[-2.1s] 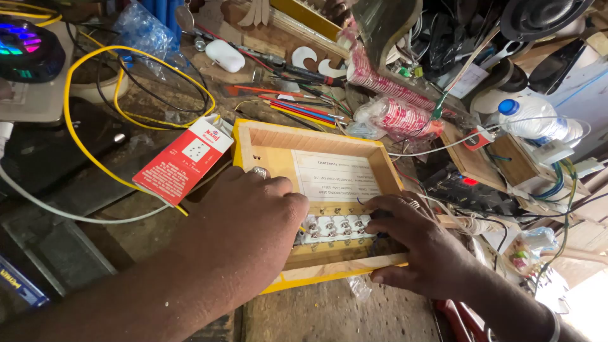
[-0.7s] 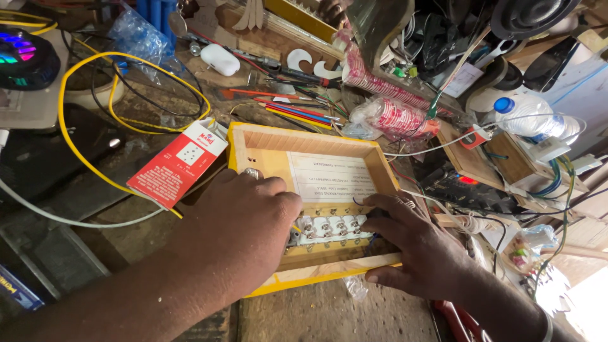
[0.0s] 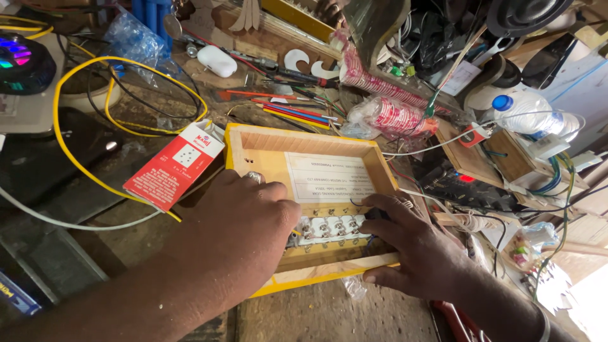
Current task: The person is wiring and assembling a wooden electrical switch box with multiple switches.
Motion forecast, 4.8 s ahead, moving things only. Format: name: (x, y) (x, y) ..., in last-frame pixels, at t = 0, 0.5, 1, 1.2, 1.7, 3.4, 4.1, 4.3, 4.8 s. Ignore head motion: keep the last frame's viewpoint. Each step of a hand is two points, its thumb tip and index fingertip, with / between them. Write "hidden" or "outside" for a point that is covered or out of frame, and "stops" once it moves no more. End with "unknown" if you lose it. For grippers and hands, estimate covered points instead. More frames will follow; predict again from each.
red-handled pliers: (453, 314) (453, 314) (453, 314) (453, 314) (453, 314) (453, 314) (469, 304) (597, 341) outside
long yellow wire: (56, 107) (57, 109) (55, 107) (55, 107) (58, 105) (72, 90) (60, 95) stops
left hand: (271, 235)/(279, 229) (273, 232)/(284, 228) (280, 235)/(284, 231) (282, 235)/(286, 232) (284, 235)/(287, 233) (274, 235)/(273, 231) (278, 245)/(277, 233) (277, 243)/(276, 235) (272, 244)/(268, 237)
right hand: (366, 284)/(366, 228) (366, 283)/(367, 223) (365, 284)/(368, 221) (366, 283)/(369, 224) (395, 241)/(385, 219) unknown

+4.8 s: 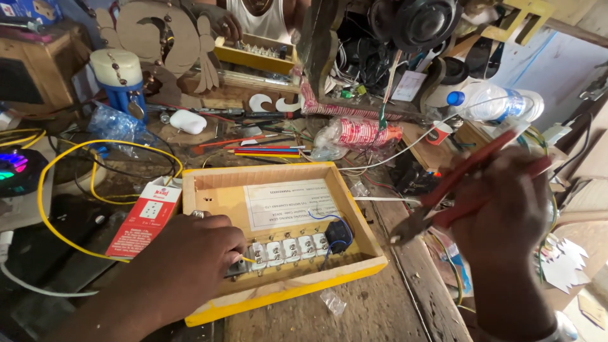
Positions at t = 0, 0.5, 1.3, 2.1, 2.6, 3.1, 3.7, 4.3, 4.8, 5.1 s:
red-handled pliers: (437, 207) (368, 165) (366, 171) (412, 217) (371, 201) stops
green tester screwdriver: hidden hidden hidden hidden hidden (352, 182) (362, 167) (397, 153) (355, 201) (352, 203)
long yellow wire: (42, 181) (53, 176) (78, 151) (88, 144) (81, 152) (82, 150) (77, 155) (70, 160) (73, 157) (74, 156)
right hand: (497, 176)/(498, 169) (438, 169)/(442, 156) (408, 191)/(416, 182) (381, 170)/(382, 170) (361, 189)/(353, 177) (356, 189)/(345, 173) (363, 163)/(367, 155) (399, 144)/(411, 131) (351, 201)/(360, 169) (346, 203)/(353, 175)

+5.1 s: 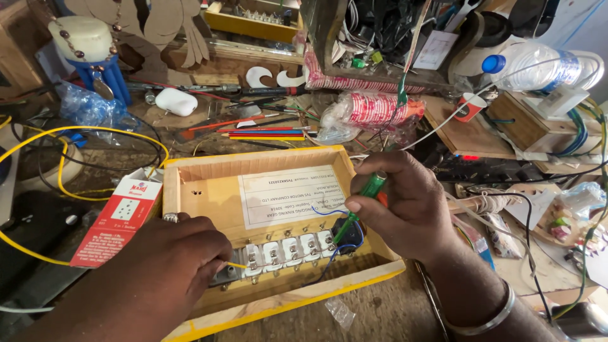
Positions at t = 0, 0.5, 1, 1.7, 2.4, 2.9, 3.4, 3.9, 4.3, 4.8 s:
green tester screwdriver: (359, 207) (359, 208) (360, 209) (360, 208) (358, 209) (358, 209) (356, 208) (353, 210) (349, 214) (358, 211)
long yellow wire: (9, 153) (13, 150) (13, 148) (19, 147) (19, 147) (13, 149) outside outside outside outside
right hand: (352, 207)/(361, 172) (349, 207)/(360, 175) (350, 208)/(363, 177) (349, 209)/(363, 178) (347, 210)/(362, 179) (347, 212)/(361, 179) (348, 209)/(361, 176) (345, 213)/(359, 178) (348, 220)/(345, 191) (353, 216)/(346, 181)

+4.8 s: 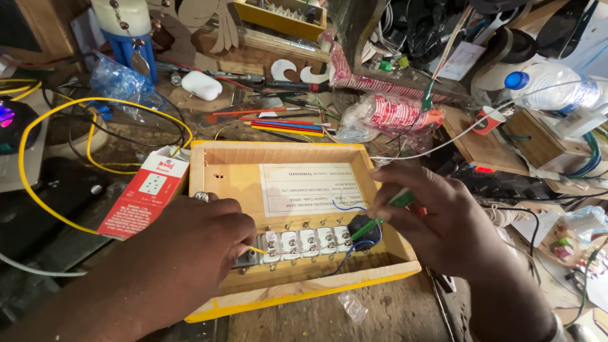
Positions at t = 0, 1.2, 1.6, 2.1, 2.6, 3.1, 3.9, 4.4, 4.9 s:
green tester screwdriver: (388, 210) (370, 231) (372, 230) (374, 231) (376, 229) (376, 225) (375, 226) (360, 233) (364, 231)
long yellow wire: (23, 144) (1, 154) outside outside outside outside outside outside outside
left hand: (239, 255)/(236, 249) (229, 258)/(234, 246) (227, 258)/(236, 247) (224, 258)/(234, 247) (225, 257)/(238, 246) (225, 257)/(236, 244) (226, 259)/(238, 245) (224, 256)/(235, 246) (220, 260)/(233, 249)
right hand: (382, 215)/(379, 180) (384, 244)/(386, 225) (386, 248)/(387, 227) (390, 252)/(387, 227) (391, 248)/(391, 225) (398, 245)/(389, 228) (386, 236)/(378, 220) (384, 237)/(378, 224) (382, 240)/(382, 220)

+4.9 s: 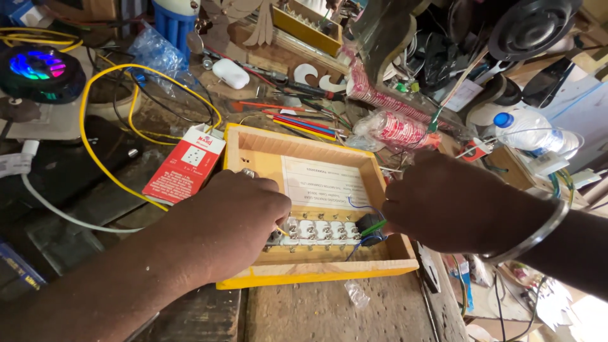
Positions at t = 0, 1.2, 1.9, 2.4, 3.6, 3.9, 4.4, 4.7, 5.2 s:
right hand: (399, 232)/(400, 215) (401, 231)/(402, 215) (395, 228)/(391, 219) (392, 226)/(390, 216) (415, 227)/(393, 214) (416, 226)/(393, 213) (412, 231)/(392, 216) (412, 238)/(394, 222) (411, 230)/(397, 225)

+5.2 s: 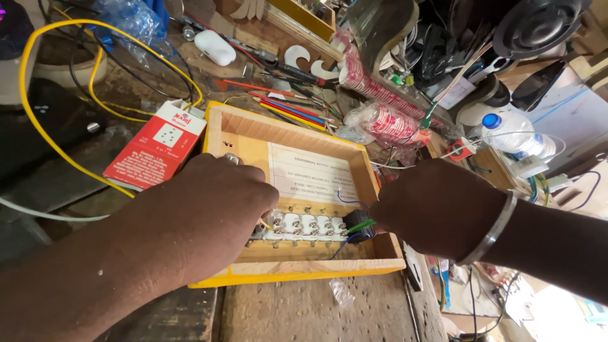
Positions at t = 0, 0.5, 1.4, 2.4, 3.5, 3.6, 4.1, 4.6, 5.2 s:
green tester screwdriver: (371, 222) (388, 218) (371, 228) (382, 215) (336, 184) (335, 185) (345, 181) (374, 149) (344, 170)
long yellow wire: (23, 76) (25, 76) (69, 31) (38, 59) (80, 70) (77, 72) (62, 72) (62, 73) (89, 71)
left hand: (235, 223)/(250, 218) (241, 222)/(256, 218) (250, 225)/(248, 217) (244, 225)/(251, 216) (299, 224)/(288, 212) (296, 219)/(287, 209) (290, 214)/(288, 207) (295, 210)/(286, 202) (307, 235)/(290, 217)
right hand: (397, 227)/(383, 221) (391, 234)/(382, 212) (392, 230)/(381, 221) (392, 227)/(380, 207) (344, 213)/(331, 203) (344, 213)/(330, 204) (349, 209)/(343, 187) (385, 171)/(385, 157) (362, 183)/(357, 170)

